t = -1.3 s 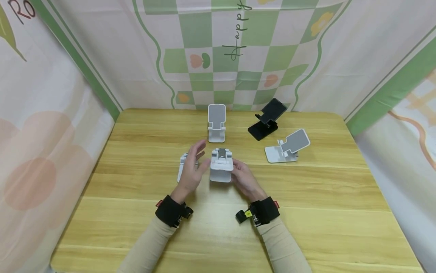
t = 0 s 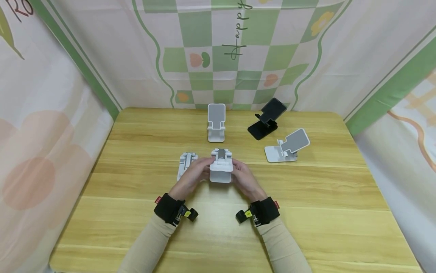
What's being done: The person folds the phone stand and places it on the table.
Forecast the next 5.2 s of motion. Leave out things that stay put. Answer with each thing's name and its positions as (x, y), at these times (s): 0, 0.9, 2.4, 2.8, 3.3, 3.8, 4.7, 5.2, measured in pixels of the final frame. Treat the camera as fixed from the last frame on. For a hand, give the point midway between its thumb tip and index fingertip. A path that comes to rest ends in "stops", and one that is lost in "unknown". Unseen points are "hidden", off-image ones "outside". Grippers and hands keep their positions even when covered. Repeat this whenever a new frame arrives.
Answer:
white folding phone stand: (221, 165) (220, 166) (220, 165) (218, 166) (215, 168) stops
left hand: (223, 160) (222, 161) (222, 162) (220, 162) (205, 155) (197, 153) (201, 157) (204, 158)

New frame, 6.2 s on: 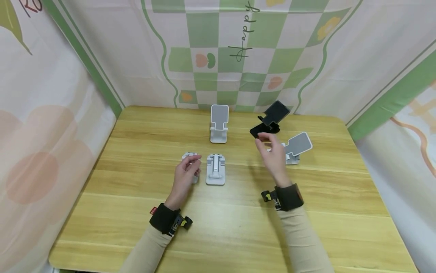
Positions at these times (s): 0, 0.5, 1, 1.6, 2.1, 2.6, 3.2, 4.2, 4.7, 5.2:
white folding phone stand: (294, 149) (294, 149) (294, 149) (289, 149) (289, 150) (292, 144) (284, 136) (241, 158) (234, 167) (232, 168)
left hand: (207, 160) (207, 161) (209, 162) (211, 163) (212, 164) (214, 165) (219, 166) (227, 164) (232, 169) (232, 171)
right hand: (265, 138) (301, 129) (315, 136) (305, 141) (305, 141) (310, 136) (300, 127) (248, 147) (237, 156) (236, 157)

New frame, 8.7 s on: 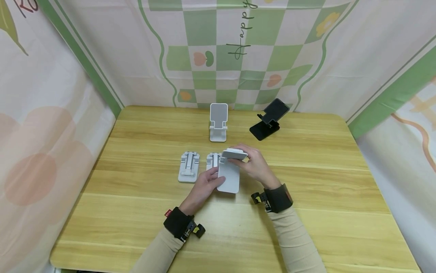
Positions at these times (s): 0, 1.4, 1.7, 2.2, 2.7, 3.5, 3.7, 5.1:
white folding phone stand: (230, 168) (228, 169) (228, 169) (228, 171) (223, 162) stops
left hand: (231, 172) (231, 172) (231, 172) (231, 170) (223, 165) (222, 163) stops
right hand: (236, 157) (234, 153) (234, 155) (232, 163) (224, 173) (221, 175) (221, 174) (238, 150)

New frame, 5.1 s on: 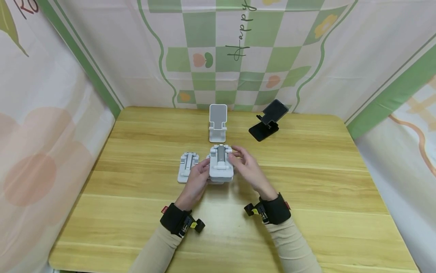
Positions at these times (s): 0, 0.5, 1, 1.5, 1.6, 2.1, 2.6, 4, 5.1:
white folding phone stand: (221, 163) (221, 163) (222, 162) (223, 163) (224, 163) (223, 163) (223, 164) (235, 165) (237, 169)
right hand: (237, 150) (236, 152) (237, 151) (239, 151) (239, 151) (238, 152) (237, 154) (249, 155) (251, 160)

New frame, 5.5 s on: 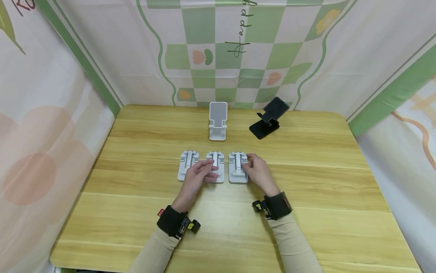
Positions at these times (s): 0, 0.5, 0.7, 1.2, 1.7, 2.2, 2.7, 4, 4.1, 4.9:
white folding phone stand: (218, 121) (218, 121) (218, 121) (218, 121) (218, 121) (218, 121) (217, 121) (227, 122) (227, 124) (225, 141)
left hand: (218, 164) (218, 164) (218, 165) (219, 167) (219, 168) (221, 170) (219, 170) (218, 168) (217, 167) (220, 155)
right hand: (252, 160) (252, 161) (252, 161) (252, 142) (244, 118) (232, 108) (224, 113) (238, 110) (239, 112) (236, 127)

